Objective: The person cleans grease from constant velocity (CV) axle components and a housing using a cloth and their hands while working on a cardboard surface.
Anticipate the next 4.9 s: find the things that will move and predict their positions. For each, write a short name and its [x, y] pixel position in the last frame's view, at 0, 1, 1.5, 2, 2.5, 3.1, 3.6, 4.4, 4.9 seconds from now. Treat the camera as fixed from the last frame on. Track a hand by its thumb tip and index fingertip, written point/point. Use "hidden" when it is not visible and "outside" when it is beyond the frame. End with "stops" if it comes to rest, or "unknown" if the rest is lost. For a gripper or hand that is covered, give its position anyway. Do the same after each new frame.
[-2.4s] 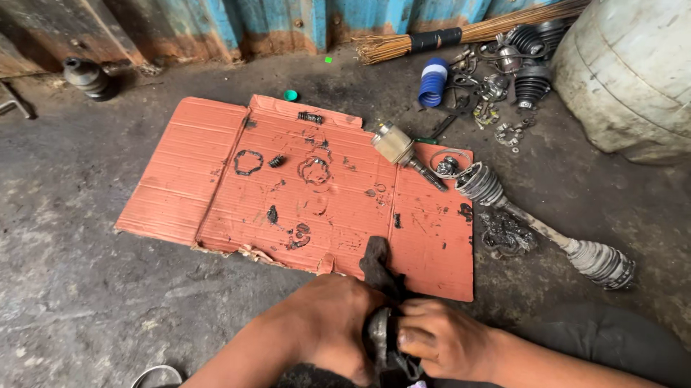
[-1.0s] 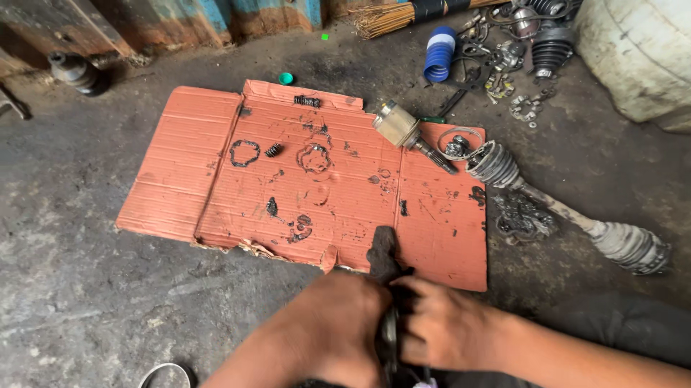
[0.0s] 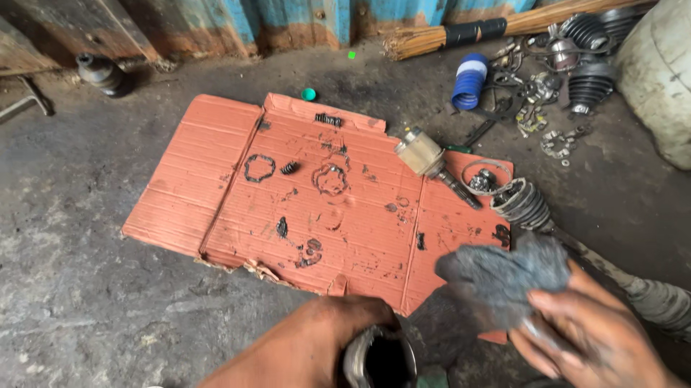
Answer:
metal CV joint housing: [380, 360] [373, 271] [399, 283] [405, 283] [408, 283] [417, 297] [413, 307] [422, 295] [412, 303]
dark grey cloth: [502, 280] [485, 270] [477, 285] [425, 281] [419, 347] [425, 347] [420, 365] [439, 340] [437, 351]
left hand: [377, 385]/[391, 351] [389, 303]/[373, 265] [399, 310]/[398, 260] [397, 303]/[408, 255] [421, 320]/[453, 291] [407, 332]/[450, 296] [429, 337]/[451, 322] [442, 323]/[458, 301] [436, 321]/[453, 296]
right hand: [542, 296]/[514, 264] [516, 227]/[510, 214] [509, 234]/[495, 225] [434, 289]/[428, 266] [421, 296]/[413, 283] [425, 311]/[415, 294] [417, 310]/[406, 301] [453, 320]/[440, 312] [437, 313]/[421, 303]

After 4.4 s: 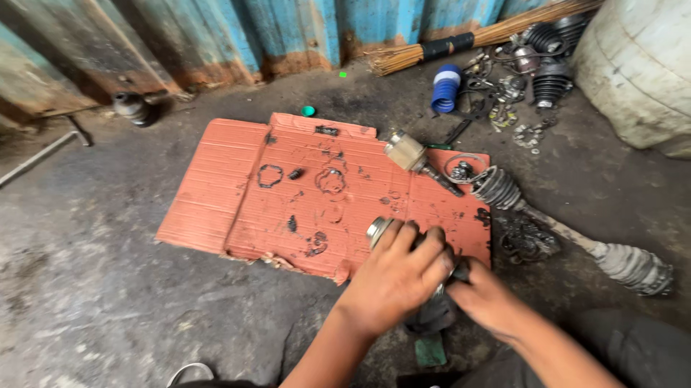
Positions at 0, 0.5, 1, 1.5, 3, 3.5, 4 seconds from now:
metal CV joint housing: [410, 255] [405, 266] [401, 266] [406, 251] [395, 233] [416, 239] [401, 229]
dark grey cloth: [435, 308] [433, 315] [435, 316] [431, 283] [478, 225] [458, 247] [455, 251]
left hand: [427, 276]/[438, 258] [425, 280]/[437, 258] [424, 284]/[435, 263] [385, 266]/[395, 232] [402, 250]/[387, 218] [404, 263]/[406, 210] [409, 251]/[389, 205]
right hand: [446, 290]/[434, 284] [430, 282]/[417, 276] [431, 275]/[421, 265] [455, 262]/[442, 253] [528, 226]/[495, 218] [471, 250]/[454, 231] [485, 252]/[483, 247]

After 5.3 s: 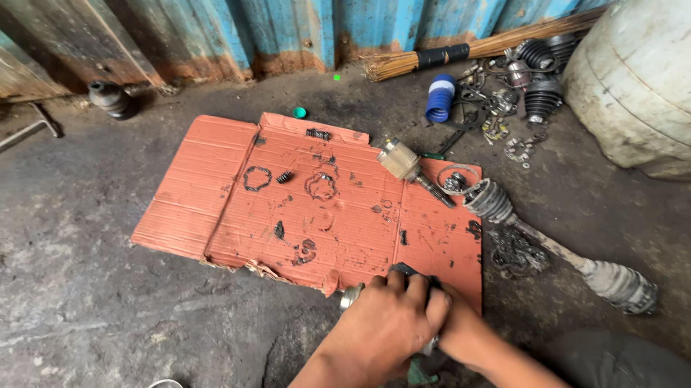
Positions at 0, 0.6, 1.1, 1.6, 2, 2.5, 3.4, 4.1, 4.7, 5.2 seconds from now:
metal CV joint housing: [391, 315] [416, 308] [439, 313] [433, 311] [437, 324] [402, 271] [406, 277] [411, 290] [407, 285] [400, 272]
dark grey cloth: [416, 280] [439, 289] [436, 268] [451, 281] [434, 281] [440, 307] [439, 294] [413, 282] [411, 289] [417, 315]
left hand: [404, 334]/[426, 295] [390, 333]/[411, 233] [417, 304]/[471, 264] [403, 325]/[451, 248] [426, 317]/[487, 291] [397, 296]/[390, 197] [411, 316]/[401, 240] [380, 305]/[410, 239] [382, 297]/[410, 210] [382, 290]/[399, 205]
right hand: [414, 316]/[408, 299] [436, 314]/[419, 300] [446, 277]/[428, 281] [437, 292]/[425, 278] [430, 320]/[439, 285] [465, 289]/[445, 261] [444, 296]/[437, 272] [422, 286]/[418, 277] [418, 281]/[404, 265] [410, 290]/[394, 270]

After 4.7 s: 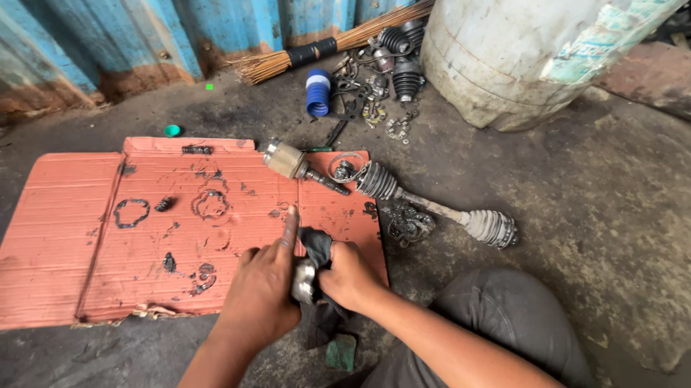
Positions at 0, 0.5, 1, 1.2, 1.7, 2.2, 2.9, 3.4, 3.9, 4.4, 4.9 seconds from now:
metal CV joint housing: [303, 280] [294, 269] [300, 274] [293, 270] [314, 276] [321, 275] [323, 275] [322, 279] [321, 273] [323, 287] [314, 279]
dark grey cloth: [317, 282] [328, 305] [330, 261] [322, 265] [331, 279] [345, 269] [332, 316] [350, 289] [345, 310] [354, 321] [344, 295]
left hand: [284, 299]/[290, 207] [284, 292]/[277, 205] [302, 294]/[288, 203] [297, 295]/[279, 204] [285, 280]/[325, 222] [301, 280]/[337, 233] [304, 277]/[343, 237] [306, 278]/[336, 236] [303, 287]/[330, 235] [315, 292]/[357, 269] [297, 278]/[317, 224]
right hand: [323, 273]/[307, 261] [315, 283]/[299, 268] [325, 270]/[313, 251] [313, 269]/[303, 236] [308, 276]/[301, 267] [322, 267]/[320, 255] [325, 276]/[324, 257] [334, 290]/[329, 258] [329, 280]/[316, 272] [330, 293]/[321, 295] [332, 293]/[327, 285]

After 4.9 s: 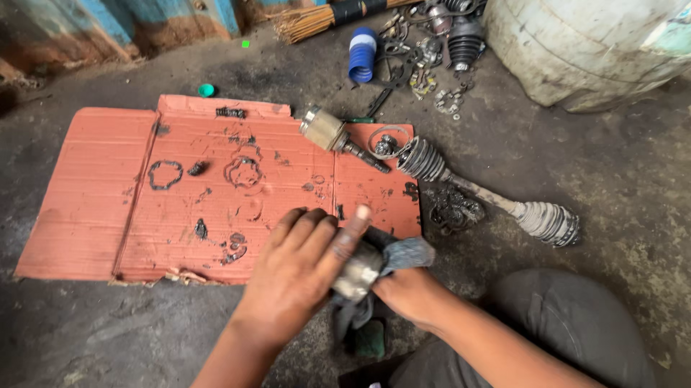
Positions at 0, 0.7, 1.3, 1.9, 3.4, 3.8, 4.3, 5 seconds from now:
metal CV joint housing: [355, 269] [334, 252] [315, 230] [292, 225] [292, 228] [298, 230] [311, 251] [317, 264]
dark grey cloth: [378, 282] [357, 286] [363, 281] [399, 224] [400, 175] [376, 180] [376, 187] [370, 205]
left hand: [335, 265]/[363, 209] [323, 267]/[326, 185] [320, 256]/[279, 156] [320, 255]/[252, 152] [327, 258]/[258, 158] [347, 269]/[268, 160] [360, 297]/[294, 179] [359, 304]/[299, 185]
right hand: [365, 279]/[360, 270] [378, 268]/[368, 260] [422, 288]/[378, 240] [442, 164]/[397, 171] [431, 148]/[394, 145] [392, 196]/[382, 185] [399, 191]/[389, 179] [392, 225]/[388, 219]

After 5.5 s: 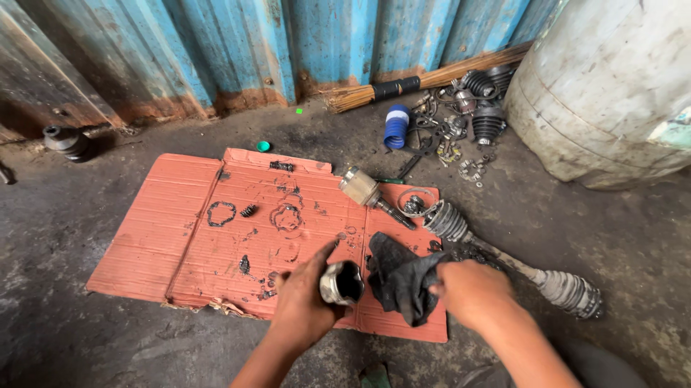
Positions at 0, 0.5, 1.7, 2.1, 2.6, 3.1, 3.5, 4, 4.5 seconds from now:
metal CV joint housing: [341, 283] [324, 275] [336, 282] [335, 274] [344, 278] [346, 278] [347, 277] [346, 269] [345, 265]
dark grey cloth: [405, 278] [393, 294] stops
green-handled screwdriver: [390, 181] [390, 181] [405, 157] [382, 260] [362, 280] [361, 284] [360, 280] [361, 277] [359, 272]
left hand: [351, 314]/[335, 234] [342, 306]/[298, 226] [338, 322]/[342, 272] [346, 312]/[346, 261] [355, 320]/[355, 260] [359, 319]/[357, 262] [362, 319]/[358, 261] [365, 309]/[356, 255] [369, 300]/[357, 253]
right hand: [435, 290]/[444, 286] [383, 374]/[376, 348] [415, 170]/[417, 161] [403, 266]/[391, 250] [403, 307]/[378, 269] [385, 297]/[370, 276] [380, 294]/[366, 271] [382, 298]/[368, 274] [387, 304]/[367, 266]

